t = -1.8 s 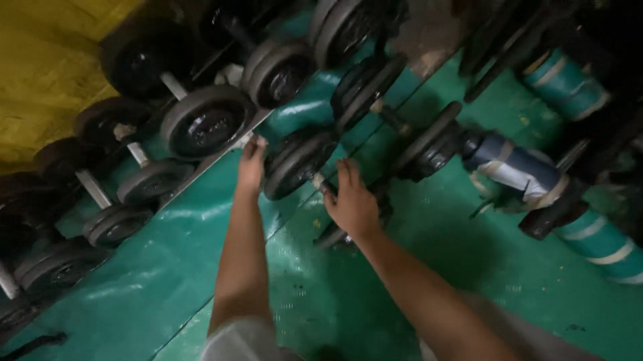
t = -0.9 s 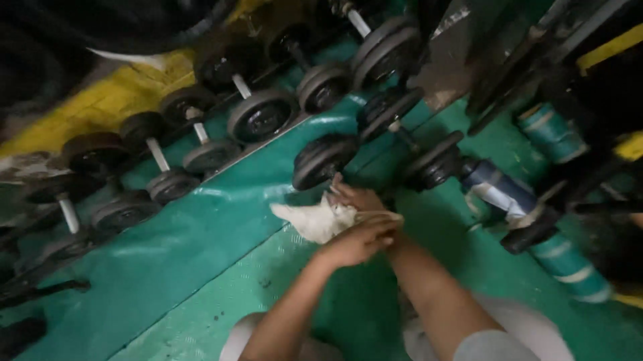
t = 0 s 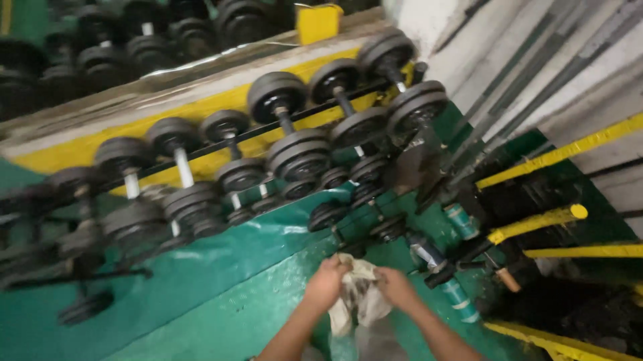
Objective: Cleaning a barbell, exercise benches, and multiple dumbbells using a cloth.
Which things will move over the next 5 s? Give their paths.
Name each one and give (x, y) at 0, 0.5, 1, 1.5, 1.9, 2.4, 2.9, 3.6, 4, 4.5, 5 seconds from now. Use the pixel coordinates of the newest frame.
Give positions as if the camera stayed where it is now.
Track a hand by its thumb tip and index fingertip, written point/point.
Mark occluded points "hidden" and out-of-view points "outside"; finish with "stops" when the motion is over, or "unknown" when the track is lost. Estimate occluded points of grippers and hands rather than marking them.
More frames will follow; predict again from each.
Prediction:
off-white cleaning cloth: (357, 293) (301, 272) (252, 290) (210, 315) (198, 334) (256, 310) (228, 337) (240, 330) (274, 325) (344, 278) (419, 257)
left hand: (339, 283)/(350, 269) (216, 306)/(215, 299) (133, 342)/(138, 337) (157, 320)/(152, 310) (181, 341)/(152, 319) (194, 345)/(195, 342) (229, 338)/(229, 330) (231, 328)/(230, 325) (259, 313)/(260, 312) (258, 256)/(257, 257) (367, 256)/(367, 248)
right hand: (377, 283)/(373, 273) (364, 235)/(362, 235) (323, 210)/(317, 209) (240, 282)/(247, 249) (202, 299)/(202, 287) (301, 250)/(303, 239) (238, 345)/(238, 309) (235, 341)/(234, 319) (287, 307)/(284, 298) (418, 242)/(420, 240) (466, 243)/(482, 197)

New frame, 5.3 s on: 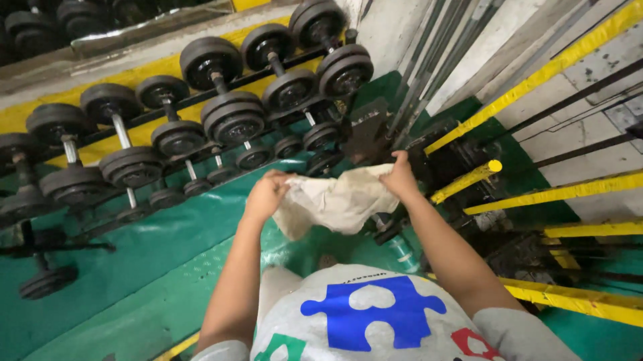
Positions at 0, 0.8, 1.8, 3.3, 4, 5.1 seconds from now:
off-white cleaning cloth: (334, 201) (276, 124) (237, 123) (252, 148) (248, 130) (255, 79)
left hand: (289, 188)/(293, 176) (214, 105)/(217, 100) (222, 119)/(203, 107) (261, 142)/(262, 134) (245, 134)/(246, 121) (236, 107)/(229, 103)
right hand: (379, 177)/(396, 153) (332, 110)/(329, 99) (245, 101)/(245, 100) (253, 126)/(245, 123) (249, 104)/(245, 100) (273, 24)/(275, 22)

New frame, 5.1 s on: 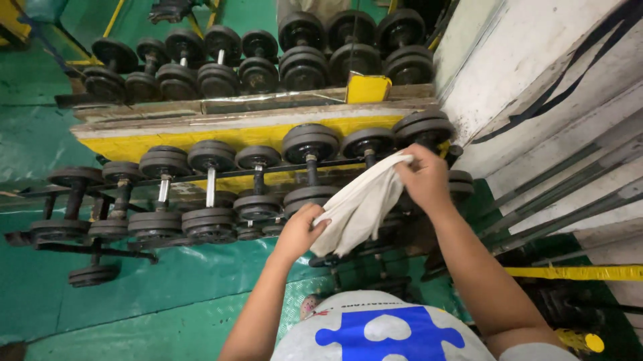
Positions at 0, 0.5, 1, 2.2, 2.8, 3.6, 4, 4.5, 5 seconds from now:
off-white cleaning cloth: (359, 206) (373, 191) (349, 192) (363, 214) (341, 233) (349, 207) (344, 159) (323, 201) (321, 196)
left hand: (329, 223)/(323, 216) (317, 205)/(310, 206) (310, 171)/(306, 161) (346, 208)/(336, 199) (351, 206)/(345, 190) (344, 203)/(342, 195) (329, 153)/(325, 138) (309, 220)/(308, 215) (310, 204)/(304, 198)
right hand: (395, 163)/(399, 161) (433, 133)/(434, 133) (411, 144)/(421, 139) (372, 175)/(368, 166) (378, 176)/(376, 164) (354, 223)/(354, 198) (365, 144)/(361, 123) (348, 214)/(351, 197) (328, 240)/(319, 204)

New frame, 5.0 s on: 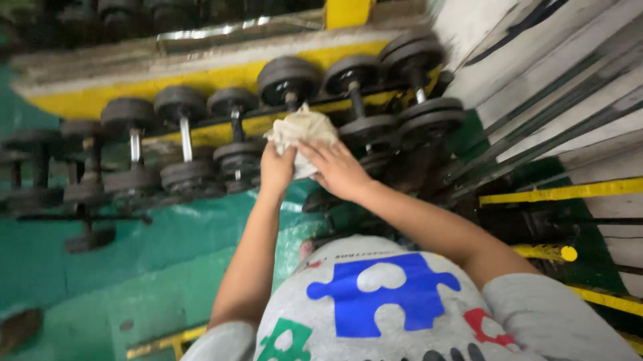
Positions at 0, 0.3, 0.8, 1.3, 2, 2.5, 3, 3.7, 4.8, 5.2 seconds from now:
off-white cleaning cloth: (303, 135) (316, 140) (315, 138) (362, 149) (483, 87) (450, 97) (453, 110) (451, 106) (457, 122) (447, 106)
left hand: (293, 145)/(286, 140) (303, 147)/(282, 141) (331, 145)/(314, 131) (365, 145)/(359, 140) (438, 151)/(429, 107) (433, 136)/(439, 94) (418, 124)/(437, 93) (419, 126)/(435, 98) (420, 124)/(441, 95) (418, 127)/(434, 100)
right hand: (314, 180)/(302, 144) (322, 143)/(322, 133) (325, 172)/(340, 135) (369, 170)/(373, 139) (475, 117)/(493, 92) (445, 109)/(450, 89) (454, 108)/(458, 105) (447, 101)/(460, 100) (464, 108)/(461, 110) (448, 118)/(457, 101)

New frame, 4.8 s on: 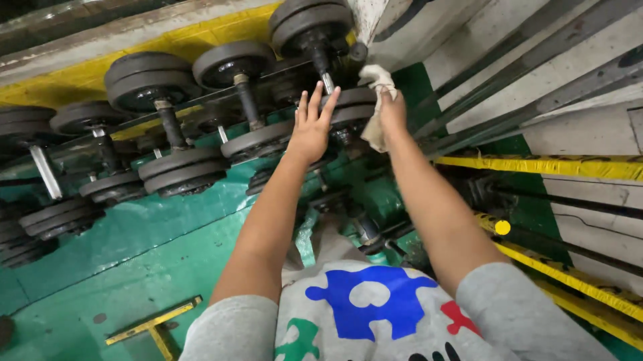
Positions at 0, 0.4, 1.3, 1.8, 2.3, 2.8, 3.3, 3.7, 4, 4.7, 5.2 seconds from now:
off-white cleaning cloth: (377, 105) (349, 100) (311, 22) outside (327, 20) (208, 34) (215, 25) (205, 52) (232, 127) (242, 141) (242, 122)
left hand: (320, 126)/(337, 89) (320, 127)/(333, 94) (292, 69)/(285, 12) (278, 63)/(285, 6) (275, 67)/(278, 8) (240, 91)/(209, 45) (223, 85)/(187, 34) (193, 102)/(161, 66) (216, 129)/(210, 103) (216, 131)/(225, 113) (228, 135)/(230, 116)
right hand: (382, 89)/(382, 88) (353, 114)/(360, 94) (310, 36)/(317, 8) outside outside (212, 53)/(204, 31) (215, 30)/(210, 10) (194, 68)/(184, 58) (228, 140)/(221, 126) (224, 157)/(219, 148) (249, 142)/(243, 126)

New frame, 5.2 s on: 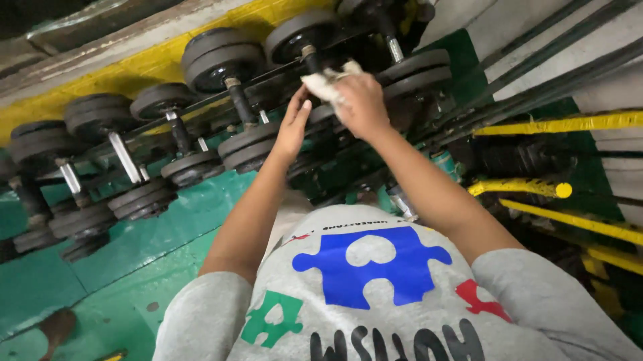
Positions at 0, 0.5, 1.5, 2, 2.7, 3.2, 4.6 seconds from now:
off-white cleaning cloth: (332, 86) (326, 113) (246, 129) (234, 155) (237, 149) (266, 132) (232, 25)
left hand: (308, 104)/(306, 87) (327, 147)/(304, 115) (262, 170)/(225, 136) (186, 175)/(188, 152) (238, 176)/(207, 144) (294, 172)/(266, 135) (164, 67)/(180, 57)
right hand: (337, 106)/(332, 90) (331, 130)/(310, 122) (254, 154)/(248, 134) (221, 183)/(196, 172) (240, 173)/(213, 149) (291, 156)/(272, 124) (234, 31)/(240, 8)

